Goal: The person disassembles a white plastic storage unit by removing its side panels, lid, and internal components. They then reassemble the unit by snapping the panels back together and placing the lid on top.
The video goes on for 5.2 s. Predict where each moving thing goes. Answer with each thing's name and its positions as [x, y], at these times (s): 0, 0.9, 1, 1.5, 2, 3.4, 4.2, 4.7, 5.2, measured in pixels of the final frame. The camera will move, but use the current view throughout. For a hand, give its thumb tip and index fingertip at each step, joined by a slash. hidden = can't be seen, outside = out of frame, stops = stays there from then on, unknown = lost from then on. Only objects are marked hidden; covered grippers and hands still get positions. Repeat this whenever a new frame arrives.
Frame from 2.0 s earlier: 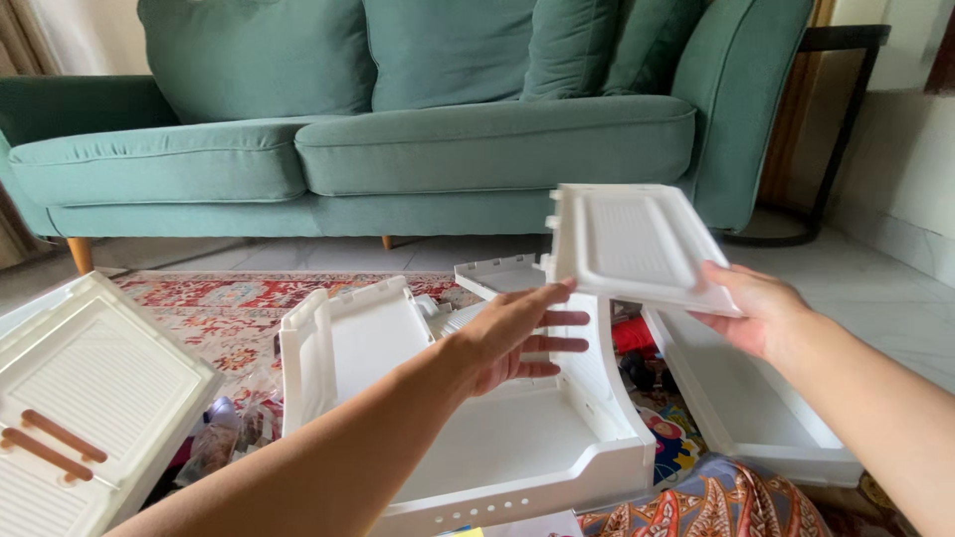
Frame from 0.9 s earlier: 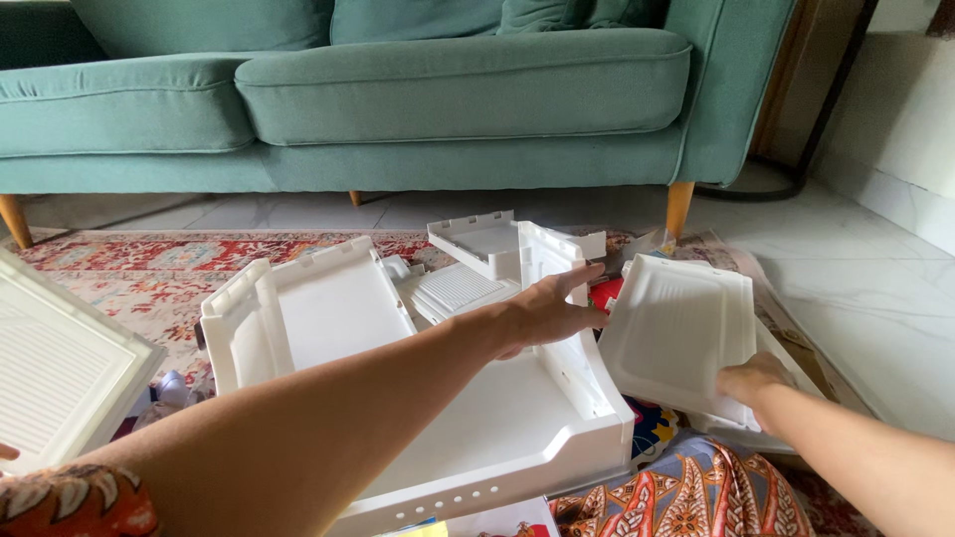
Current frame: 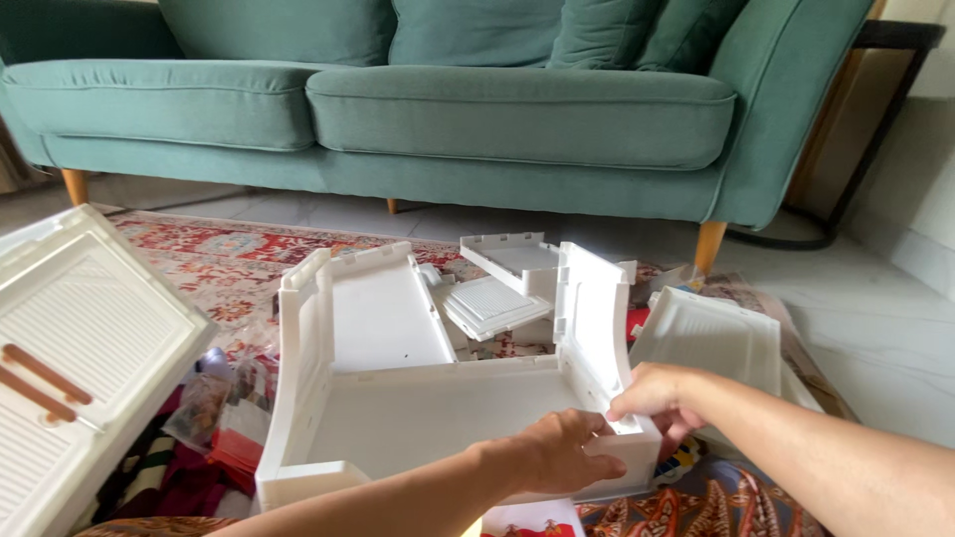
white plastic storage unit base: [448, 425] [430, 424] [429, 429] [431, 421] [426, 426] [415, 418] [395, 413] [404, 422] [430, 417]
white curved side panel: [594, 321] [562, 316] [558, 321] [573, 318] [569, 318] [561, 315] [537, 310] stops
left hand: [622, 473]/[605, 442] [567, 335]/[564, 380] [522, 285]/[528, 352] [613, 449]/[583, 435] [621, 462]/[592, 442] [597, 431]/[587, 438] [554, 401]/[550, 428] [568, 410]/[543, 425] [412, 354]/[411, 363]
right hand: [614, 415]/[615, 409] [578, 395]/[579, 374] [571, 401]/[572, 367] [598, 439]/[587, 428] [589, 399]/[602, 401] [581, 394]/[593, 394] [578, 388]/[591, 400] [578, 392]/[604, 408] [549, 383]/[600, 380]

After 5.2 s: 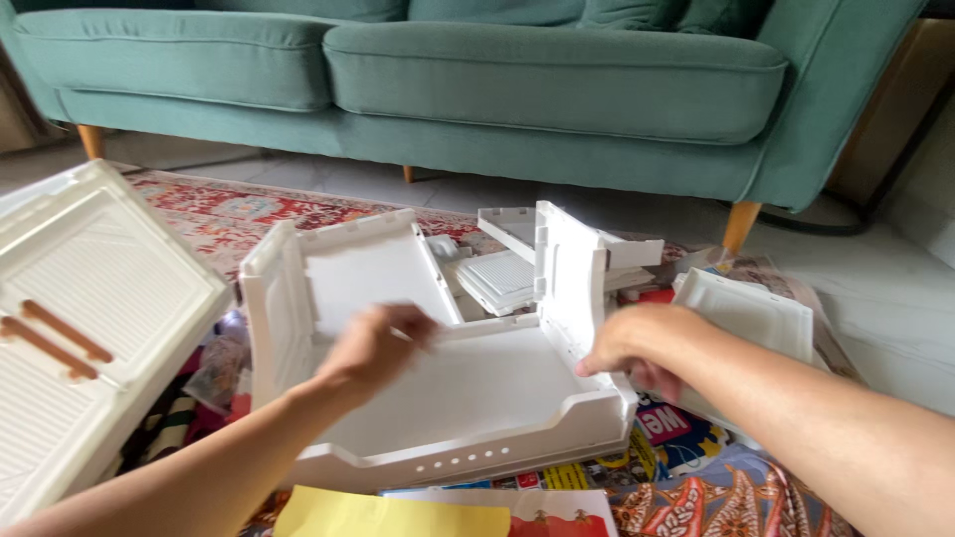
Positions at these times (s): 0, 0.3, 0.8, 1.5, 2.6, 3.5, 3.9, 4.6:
white plastic storage unit base: [455, 395] [439, 395] [432, 393] [442, 390] [452, 381] [441, 410] [473, 413] [481, 412]
white curved side panel: [573, 286] [560, 318] stops
left hand: [435, 329]/[433, 338] [274, 315]/[254, 336] [313, 430]/[319, 435] [317, 405]/[333, 421] [309, 403]/[330, 414] [332, 354]/[341, 383] [340, 400]/[353, 427] [351, 429]/[357, 451]
right hand: [574, 367]/[626, 366] [427, 385]/[455, 375] [261, 497]/[292, 466] [277, 478]/[307, 453] [293, 459]/[299, 450] [293, 390]/[286, 386] [308, 442]/[305, 454] [305, 461]/[285, 446]

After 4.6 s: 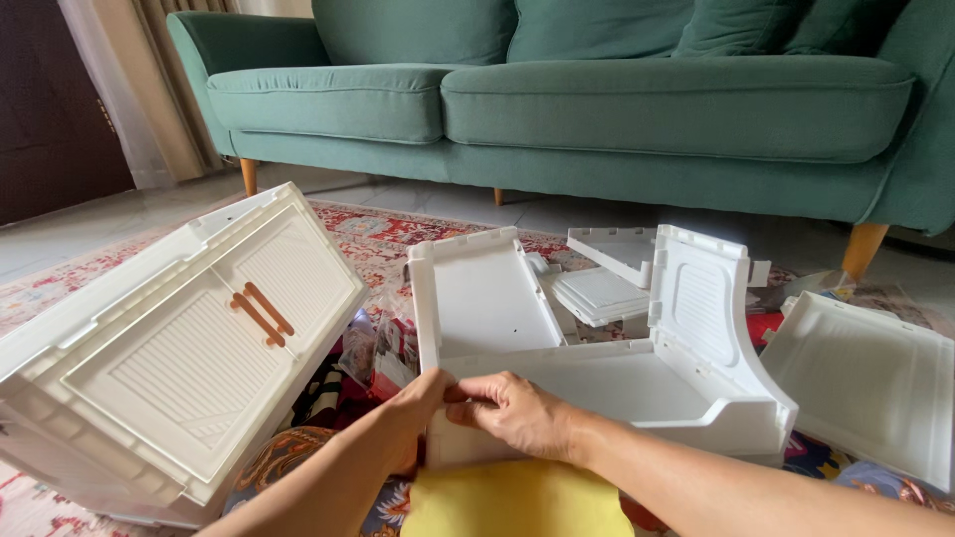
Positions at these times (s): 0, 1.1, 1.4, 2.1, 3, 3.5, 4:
white plastic storage unit base: [589, 397] [589, 393] [590, 391] [587, 393] [590, 401] [571, 388] [567, 388]
left hand: [470, 407]/[472, 429] [455, 409]/[448, 426] [451, 412]/[456, 399] [451, 389]/[456, 397] [543, 236]/[523, 170] [775, 427]/[736, 391] [766, 400]/[745, 405]
right hand: [450, 417]/[430, 407] [451, 437]/[445, 418] [455, 419]/[440, 412] [447, 425]/[435, 417] [716, 270]/[723, 268] [701, 255]/[695, 253] [696, 241]/[696, 242]

